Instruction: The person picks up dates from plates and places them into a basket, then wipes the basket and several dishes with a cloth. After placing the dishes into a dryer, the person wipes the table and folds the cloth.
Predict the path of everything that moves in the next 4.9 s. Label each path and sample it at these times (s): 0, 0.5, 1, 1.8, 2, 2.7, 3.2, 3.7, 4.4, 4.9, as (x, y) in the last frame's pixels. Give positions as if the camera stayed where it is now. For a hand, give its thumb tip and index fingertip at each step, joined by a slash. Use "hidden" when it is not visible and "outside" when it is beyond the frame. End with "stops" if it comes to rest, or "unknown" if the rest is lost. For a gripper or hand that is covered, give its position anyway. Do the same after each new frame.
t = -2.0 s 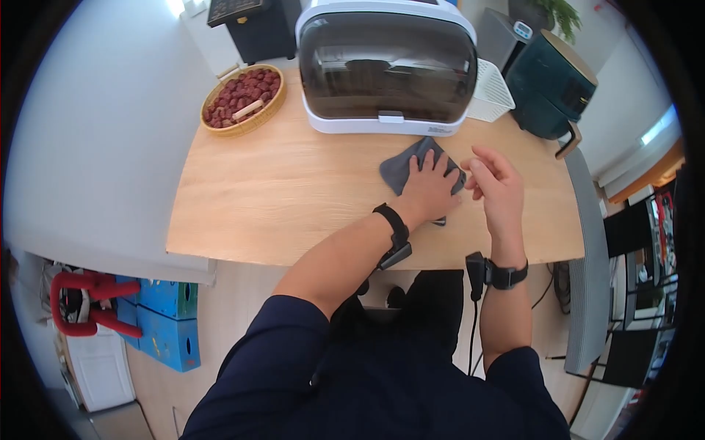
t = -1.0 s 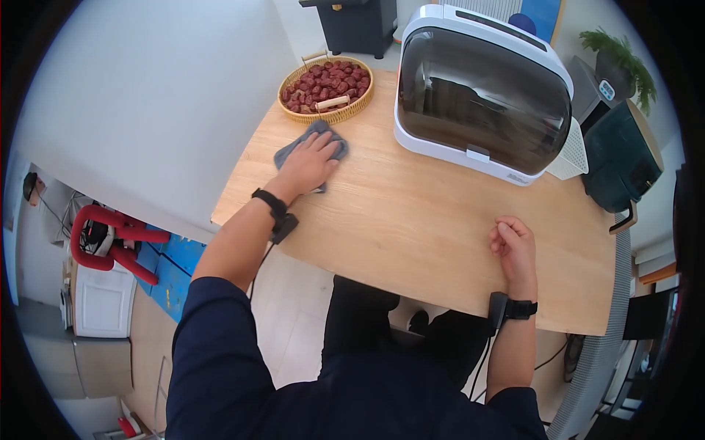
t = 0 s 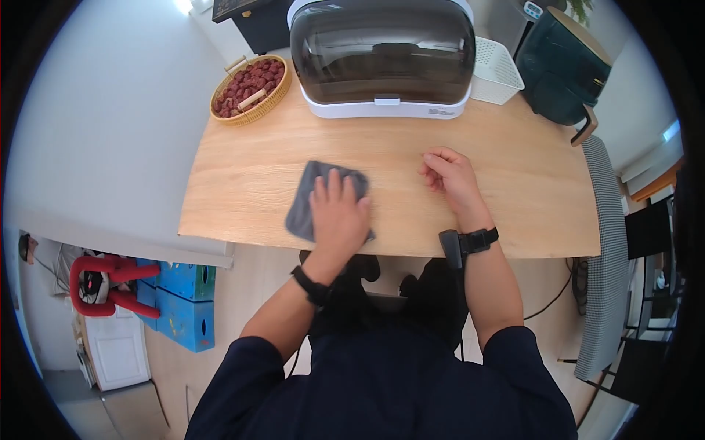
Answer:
gray cloth: (323, 199) (391, 182) (485, 130) (575, 185) (531, 195) (582, 236) (551, 186) (406, 143) (311, 169) (320, 149)
left hand: (363, 201)/(346, 178) (337, 180)/(337, 169) (350, 202)/(352, 194) (352, 202)/(354, 195) (352, 202)/(353, 194) (350, 200)/(351, 192) (351, 205)/(354, 198) (351, 202)/(354, 196) (334, 204)/(336, 197) (310, 156)/(302, 151)
right hand: (427, 155)/(422, 159) (376, 226)/(368, 201) (479, 154)/(469, 139) (568, 193)/(569, 182) (516, 213)/(513, 198) (575, 249)/(572, 240) (541, 187)/(546, 172) (399, 155)/(390, 145) (327, 187)/(308, 179) (397, 154)/(390, 152)

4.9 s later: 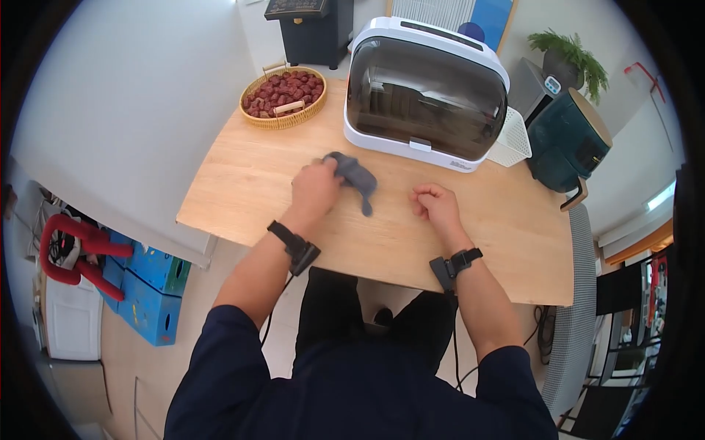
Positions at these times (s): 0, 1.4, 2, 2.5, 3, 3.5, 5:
gray cloth: (350, 174) (215, 163) (352, 251) (475, 247) (494, 92) (353, 28) (363, 18)
left hand: (340, 179)/(332, 171) (218, 170)/(214, 170) (367, 272)/(360, 252) (460, 241)/(475, 217) (362, 138)/(338, 117) (369, 142)/(342, 111) (358, 145)/(343, 115)
right hand: (419, 195)/(412, 192) (422, 200)/(417, 197) (423, 199)/(416, 196) (489, 226)/(468, 207) (492, 86)/(513, 74) (367, 34)/(352, 17) (366, 21)/(367, 12)

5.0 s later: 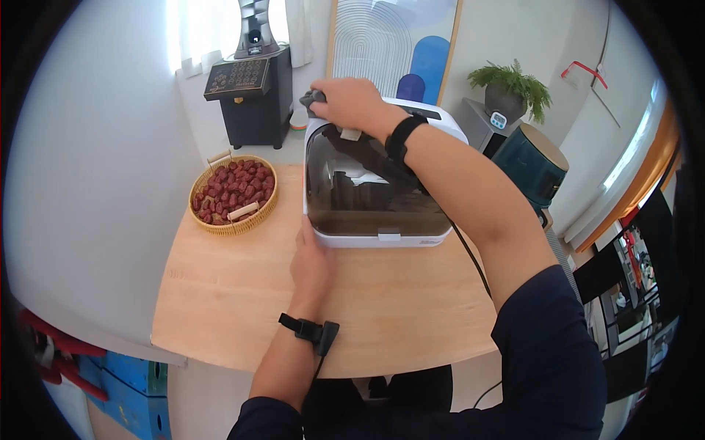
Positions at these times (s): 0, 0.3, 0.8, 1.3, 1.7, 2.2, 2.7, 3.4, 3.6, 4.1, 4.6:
gray cloth: (314, 102) (368, 88) (466, 126) (448, 236) (409, 253) (460, 256) (449, 266) (434, 269) (394, 274) (298, 333) (290, 255)
left hand: (325, 248)/(303, 217) (324, 248)/(302, 218) (324, 247)/(305, 216) (324, 248)/(305, 215) (326, 247)/(306, 215) (327, 246)/(306, 215) (321, 254)/(300, 228) (322, 338)/(323, 332) (323, 340)/(324, 335) (292, 345)/(283, 331) (294, 270)/(289, 252)
right hand: (318, 107)/(317, 94) (356, 83)/(365, 78) (463, 116)/(458, 120) (461, 229)/(465, 224) (415, 247)/(426, 240) (463, 258)/(470, 244) (455, 261)/(452, 259) (430, 278)/(438, 260) (386, 287)/(390, 270) (302, 343)/(283, 317) (376, 293)/(369, 288)

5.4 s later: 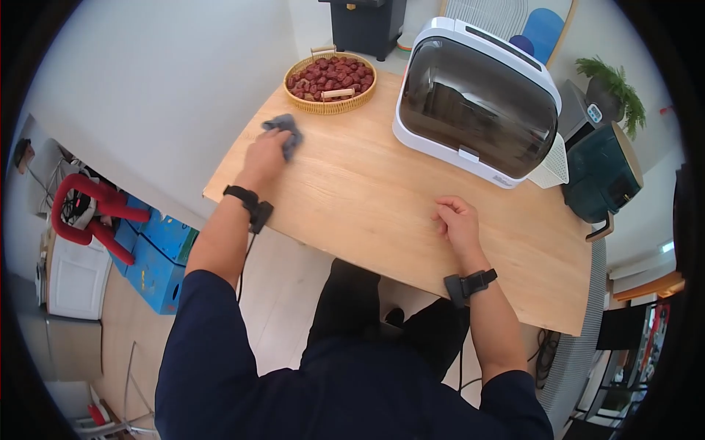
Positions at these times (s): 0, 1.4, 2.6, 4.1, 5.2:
gray cloth: (284, 132) (523, 309) (511, 232) (579, 292) (599, 338)
left hand: (280, 147)/(286, 134) (509, 319)/(520, 315) (505, 247)/(516, 217) (433, 260)/(438, 259) (430, 259)/(435, 256)
right hand: (440, 207)/(435, 202) (569, 286)/(568, 276) (512, 260)/(517, 248) (568, 297)/(574, 287) (592, 348)/(596, 338)

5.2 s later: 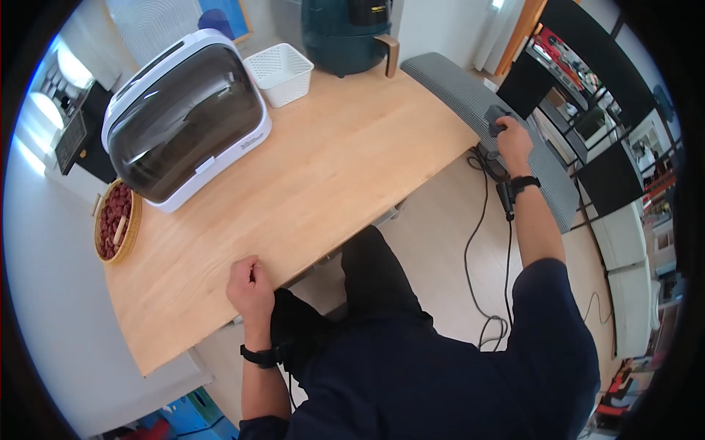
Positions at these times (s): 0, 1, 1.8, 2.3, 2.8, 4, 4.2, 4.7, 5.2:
gray cloth: (498, 119) (238, 235) (226, 205) (267, 246) (254, 235) (261, 231) (263, 231) (258, 242) (259, 249)
left hand: (254, 264)/(254, 259) (204, 240)/(216, 228) (151, 200)/(150, 185) (241, 303)/(254, 283) (194, 268)/(181, 257) (219, 247)/(202, 237) (259, 251)/(232, 234) (262, 291)/(232, 270) (264, 274)/(241, 258)
right hand: (502, 133)/(496, 123) (262, 200)/(256, 207) (227, 113)/(226, 103) (348, 237)/(333, 236) (284, 192)/(283, 180) (291, 186)/(291, 166) (294, 230)/(287, 205) (302, 272)/(288, 239) (325, 312)/(320, 299)

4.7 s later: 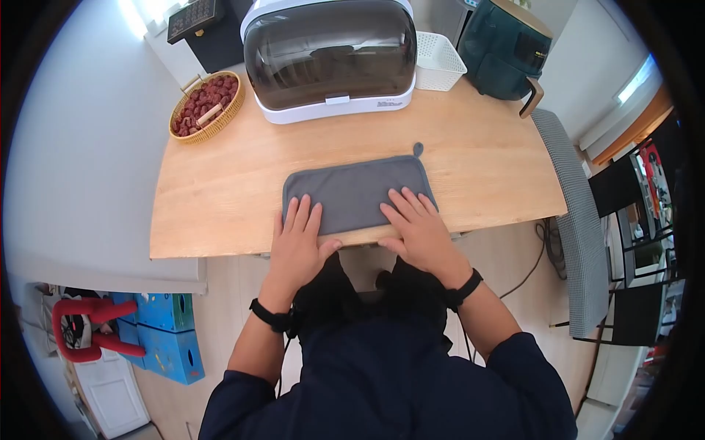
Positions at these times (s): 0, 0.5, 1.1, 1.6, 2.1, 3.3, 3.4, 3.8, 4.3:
gray cloth: (358, 195) (354, 201) (353, 196) (357, 196) (483, 141) (539, 167) (540, 180) (472, 192) (485, 181)
left hand: (336, 240)/(317, 207) (347, 226)/(333, 201) (347, 218)/(334, 195) (343, 218)/(334, 196) (344, 216)/(341, 199) (346, 216)/(344, 202) (345, 216)/(344, 202) (410, 222)/(413, 204) (436, 209)/(435, 185)
right hand: (383, 243)/(388, 207) (381, 289)/(382, 275) (387, 227)/(386, 216) (367, 270)/(363, 266) (478, 164)/(485, 147) (528, 156)/(534, 145) (526, 167)/(534, 156) (465, 162)/(472, 152) (469, 190)/(471, 160)

